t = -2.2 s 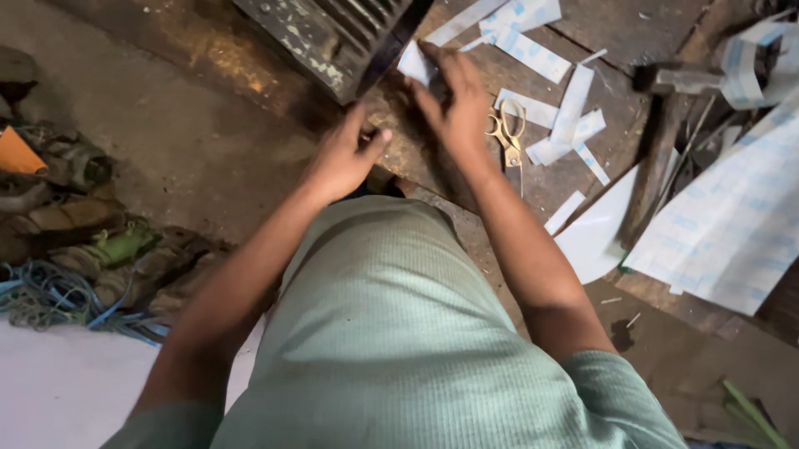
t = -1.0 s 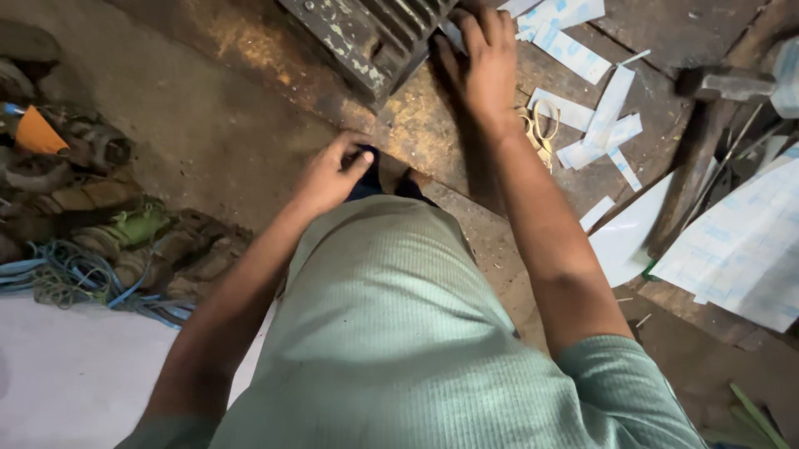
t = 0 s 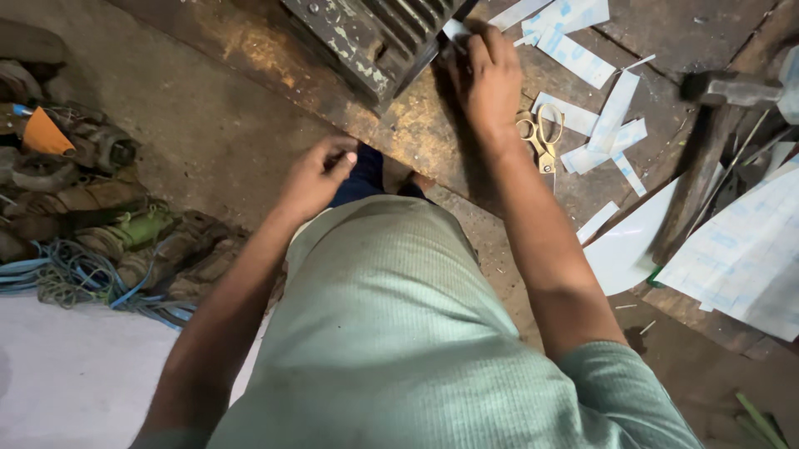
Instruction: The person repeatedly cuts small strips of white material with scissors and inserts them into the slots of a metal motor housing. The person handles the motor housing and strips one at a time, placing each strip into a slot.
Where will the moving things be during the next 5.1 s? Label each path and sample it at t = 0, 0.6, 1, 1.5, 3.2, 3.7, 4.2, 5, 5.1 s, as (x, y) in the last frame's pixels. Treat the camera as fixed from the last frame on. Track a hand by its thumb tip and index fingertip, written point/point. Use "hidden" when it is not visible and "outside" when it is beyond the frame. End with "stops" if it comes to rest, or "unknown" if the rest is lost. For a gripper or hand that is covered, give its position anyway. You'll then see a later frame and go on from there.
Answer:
finned metal motor housing: (375, 37) (396, 34) (435, 16) (446, 15) hidden hidden (381, 18) outside outside
small white paper strip: hidden hidden hidden hidden hidden (565, 51) (505, 160) (478, 204) (468, 219)
left hand: (356, 156)/(354, 143) (307, 79)/(304, 70) outside outside unknown
right hand: (444, 38)/(455, 29) (483, 65)/(487, 40) (482, 105)/(482, 99) (508, 114)/(506, 111) (517, 18)/(515, 30) (572, 67)/(573, 55) (544, 151)/(553, 137) (488, 222)/(499, 218) (491, 211)/(504, 214)

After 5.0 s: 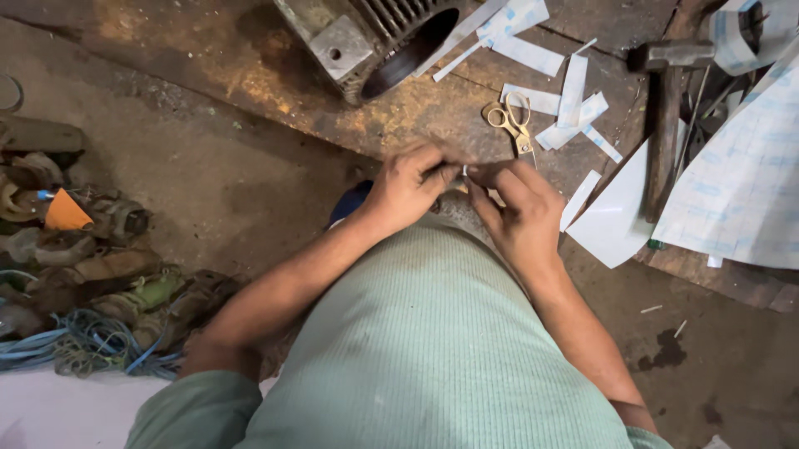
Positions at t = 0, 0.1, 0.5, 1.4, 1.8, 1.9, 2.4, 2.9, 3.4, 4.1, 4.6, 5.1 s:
gold-handled scissors: (521, 137) (521, 137) (521, 137) (521, 137) (521, 137) (521, 137) (521, 137) (516, 129) (488, 170) (504, 175) (515, 181) (496, 170)
small white paper strip: (463, 172) (456, 188) (465, 191) (422, 185) (411, 180) (411, 189) (429, 193) (456, 94) (449, 120) (466, 168) (468, 97) (447, 122)
left hand: (455, 170)/(460, 160) (460, 171)/(463, 162) (464, 174)/(460, 163) (413, 181)/(417, 161) (409, 170)/(409, 160) (413, 172)/(413, 163) (441, 172)/(439, 163) (480, 133)/(485, 127) (446, 170)/(464, 147) (456, 201)/(455, 182) (486, 132)/(490, 125) (447, 166)/(461, 152)
right hand: (474, 185)/(483, 177) (475, 176)/(487, 176) (484, 179)/(490, 175) (439, 182)/(453, 174) (419, 188)/(425, 181) (425, 183)/(433, 181) (451, 187)/(458, 182) (513, 137)/(538, 109) (478, 158)/(484, 143) (489, 149)/(494, 145) (506, 150)/(520, 153) (488, 149)/(496, 137)

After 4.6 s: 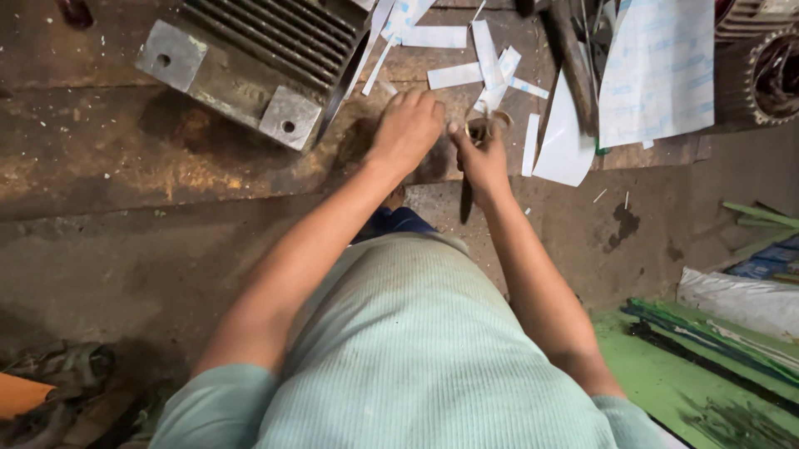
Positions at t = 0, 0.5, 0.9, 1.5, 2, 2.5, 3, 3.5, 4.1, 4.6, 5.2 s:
gold-handled scissors: (476, 152) (450, 149) (448, 151) (457, 111) stops
small white paper strip: (402, 97) (388, 126) (388, 125) (406, 138) (340, 122) (326, 126) (323, 119) hidden hidden hidden hidden
left hand: (433, 122)/(432, 114) (407, 165)/(413, 147) (409, 164)/(416, 146) (393, 134)/(390, 121) (335, 178)/(320, 167) (321, 204)/(312, 197) (318, 199)/(308, 191) (219, 166)/(209, 162) (142, 96)/(142, 93) (145, 96)/(144, 96) (211, 174)/(204, 164)
right hand: (455, 129)/(467, 126) (435, 134)/(438, 120) (434, 136)/(431, 123) (403, 154)/(410, 114) (335, 130)/(336, 112) (326, 132)/(337, 97) (330, 134)/(335, 113) (321, 132)/(328, 118) (320, 135)/(331, 121) (321, 124)/(328, 101) (491, 86)/(506, 67)

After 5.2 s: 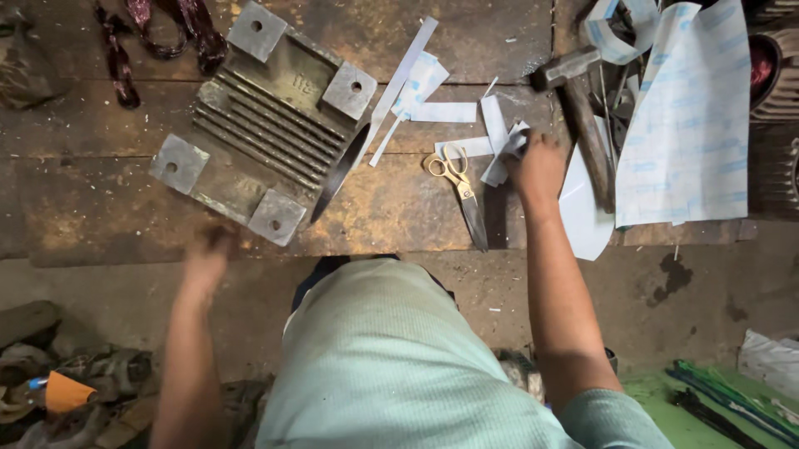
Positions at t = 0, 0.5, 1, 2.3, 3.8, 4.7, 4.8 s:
small white paper strip: (497, 127) (394, 262) (385, 268) (382, 283) (401, 275) (405, 293) (405, 296)
left hand: (229, 229)/(226, 217) (389, 229)/(388, 210) (387, 236)/(389, 224) (385, 282)/(383, 264) (410, 263)/(407, 252) (410, 273)/(404, 262) (410, 275)/(405, 263)
right hand: (505, 153)/(522, 136) (416, 229)/(404, 217) (408, 243)/(407, 233) (404, 275)/(414, 271) (412, 275)/(421, 268) (427, 277)/(431, 276) (426, 279)/(430, 279)

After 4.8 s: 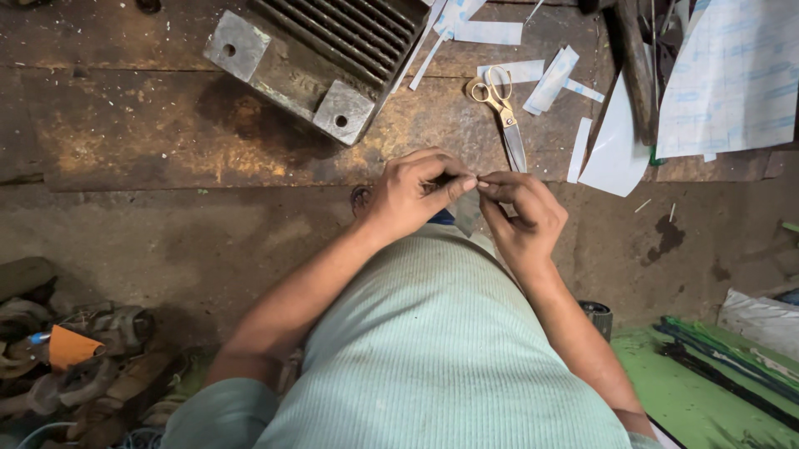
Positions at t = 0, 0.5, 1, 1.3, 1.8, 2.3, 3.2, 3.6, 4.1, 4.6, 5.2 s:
gold-handled scissors: (506, 115) (506, 115) (507, 109) (492, 150) (492, 147) (504, 156) (492, 147) (490, 153) (510, 109) (517, 112) (517, 112)
small white paper strip: (471, 203) (477, 179) (432, 116) (435, 115) (433, 115) (468, 156) (430, 119) (428, 121) (449, 119) (396, 129) (365, 117)
left hand: (471, 186)/(462, 178) (479, 163)/(475, 155) (464, 146)/(464, 140) (447, 163)/(459, 134) (454, 158)/(457, 146) (471, 199)/(468, 190) (448, 161)/(449, 151) (446, 167)/(447, 154) (447, 121)/(451, 107) (374, 169)/(369, 163) (350, 204)/(345, 198)
right hand: (483, 193)/(491, 191) (490, 172)/(491, 168) (491, 113)/(508, 91) (479, 135)/(485, 112) (480, 133)/(479, 118) (481, 140)/(480, 141) (476, 136)/(484, 125) (479, 139)/(476, 124) (480, 125)/(502, 91) (393, 139)/(394, 117) (366, 128)/(368, 111)

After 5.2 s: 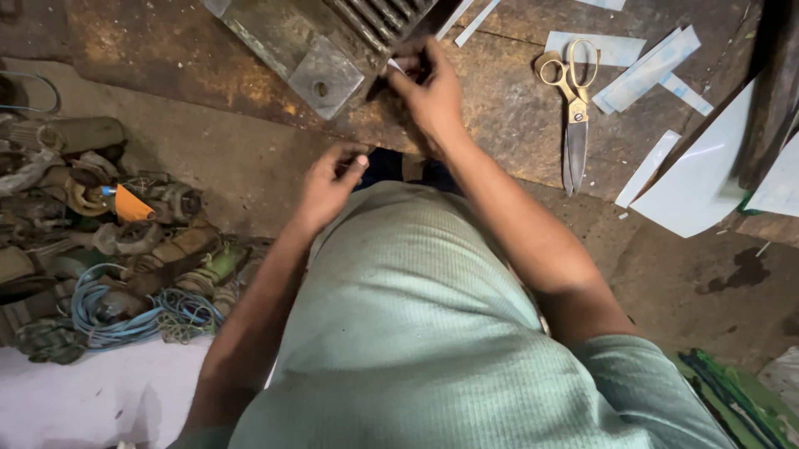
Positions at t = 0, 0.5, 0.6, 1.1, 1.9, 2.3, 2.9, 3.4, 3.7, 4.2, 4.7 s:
finned metal motor housing: (327, 37) (327, 37) (327, 37) (327, 37) (327, 37) outside outside outside outside outside outside
small white paper strip: (594, 49) (594, 49) (594, 49) (594, 49) (594, 49) (594, 49) (642, 75) (550, 153) (511, 181) (454, 183) (437, 201)
left hand: (361, 161)/(360, 151) (237, 15)/outside outside outside outside (298, 83)/(306, 39) outside (245, 37)/(268, 54) outside/(220, 11) (446, 180)/(449, 164) (453, 174)/(456, 160)
right hand: (394, 80)/(401, 60) (399, 89)/(405, 75) (396, 86)/(405, 74) (391, 80)/(403, 65) (413, 93)/(428, 83) (560, 104)/(574, 94) (637, 58)/(658, 47) (613, 146)/(611, 126) (554, 162)/(558, 148) (465, 192)/(470, 183) (468, 180)/(480, 174)

